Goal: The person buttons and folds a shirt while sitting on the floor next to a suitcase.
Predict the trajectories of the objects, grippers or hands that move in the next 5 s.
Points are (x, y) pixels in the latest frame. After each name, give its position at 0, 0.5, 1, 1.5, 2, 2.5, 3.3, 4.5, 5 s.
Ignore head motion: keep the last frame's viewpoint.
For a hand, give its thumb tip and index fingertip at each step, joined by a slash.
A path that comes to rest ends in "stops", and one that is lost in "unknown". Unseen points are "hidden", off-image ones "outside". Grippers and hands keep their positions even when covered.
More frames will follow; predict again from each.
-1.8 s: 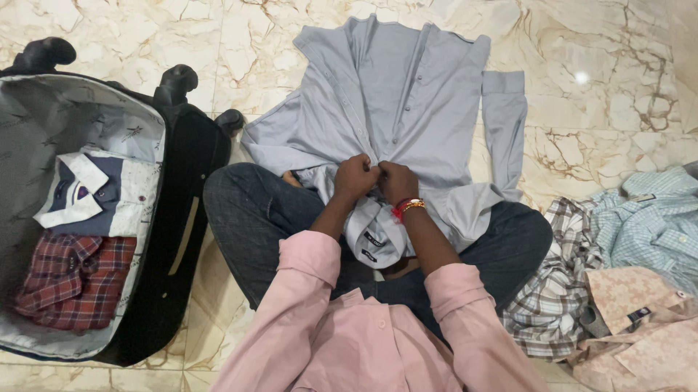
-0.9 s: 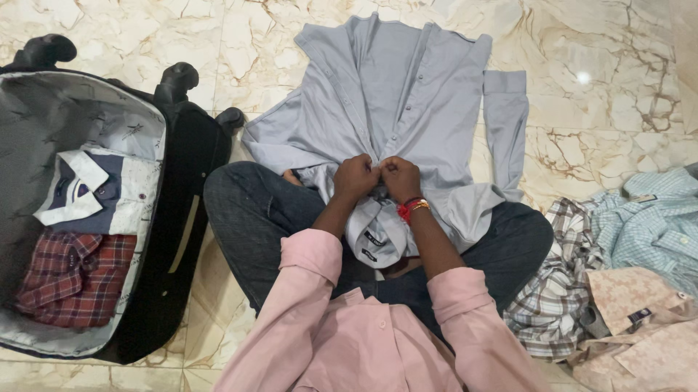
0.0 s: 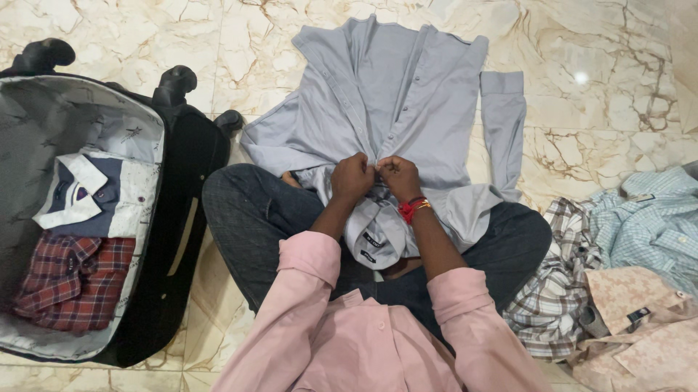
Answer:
left hand: (371, 167)/(365, 166) (371, 167)/(368, 162) (373, 166)/(369, 164) (375, 168)/(373, 165) (377, 170)/(376, 166) (374, 167)/(378, 162) stops
right hand: (379, 168)/(379, 166) (379, 168)/(379, 166) (379, 167)/(379, 164) (379, 167)/(380, 165) (380, 167)/(381, 165) (382, 167)/(383, 160) (382, 165)/(386, 157) stops

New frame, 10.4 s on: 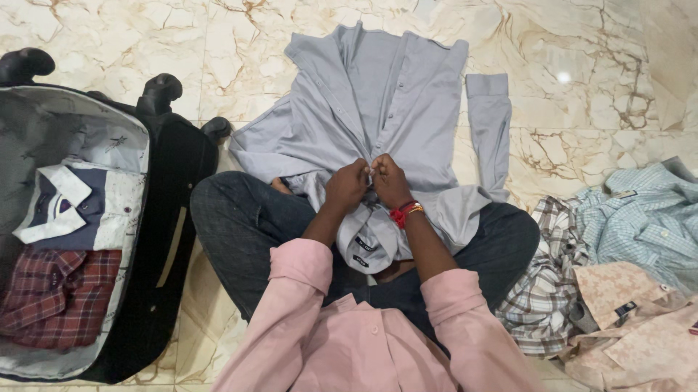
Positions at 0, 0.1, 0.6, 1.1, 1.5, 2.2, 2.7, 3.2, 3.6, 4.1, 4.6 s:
left hand: (367, 168)/(364, 171) (366, 170)/(363, 171) (366, 176)/(365, 173) (369, 170)/(356, 172) (355, 167)/(351, 163) (357, 158)/(357, 160) (357, 161)/(352, 163) (367, 166)/(357, 167) (367, 165)/(363, 163) stops
right hand: (373, 170)/(374, 167) (373, 170)/(374, 166) (376, 174)/(376, 166) (372, 198)/(369, 198) (363, 186)/(365, 181) (370, 171)/(369, 169) (374, 165)/(375, 164) stops

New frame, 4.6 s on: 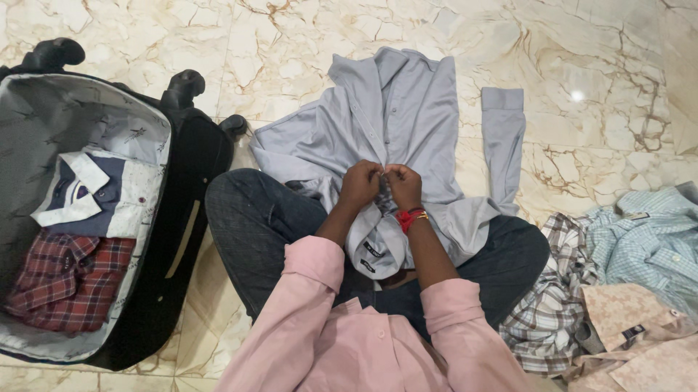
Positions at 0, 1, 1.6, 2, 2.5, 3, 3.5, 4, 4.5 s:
right hand: (388, 171)/(385, 169) (389, 174)/(392, 159) (387, 171)/(393, 158) (388, 172)/(394, 157) (390, 172)/(394, 157) (389, 170)/(396, 162) stops

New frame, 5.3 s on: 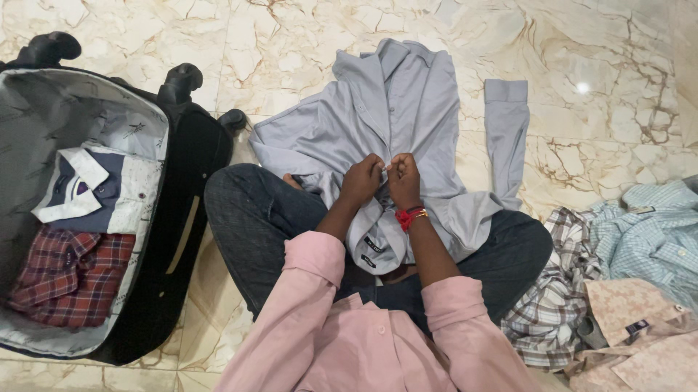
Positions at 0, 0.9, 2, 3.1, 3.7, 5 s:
light grey-blue button-up shirt: (389, 145) (389, 146) (381, 158) (377, 157) (383, 161) (389, 154)
left hand: (381, 164)/(380, 164) (386, 176)/(380, 174) (367, 132)/(362, 136) (360, 132)/(355, 140) (376, 148)/(370, 154) (390, 164)/(381, 162)
right hand: (389, 164)/(393, 162) (391, 171)/(391, 159) (392, 140)/(388, 138) (382, 152)/(383, 153) (391, 154)/(392, 153) (396, 164)/(397, 159)

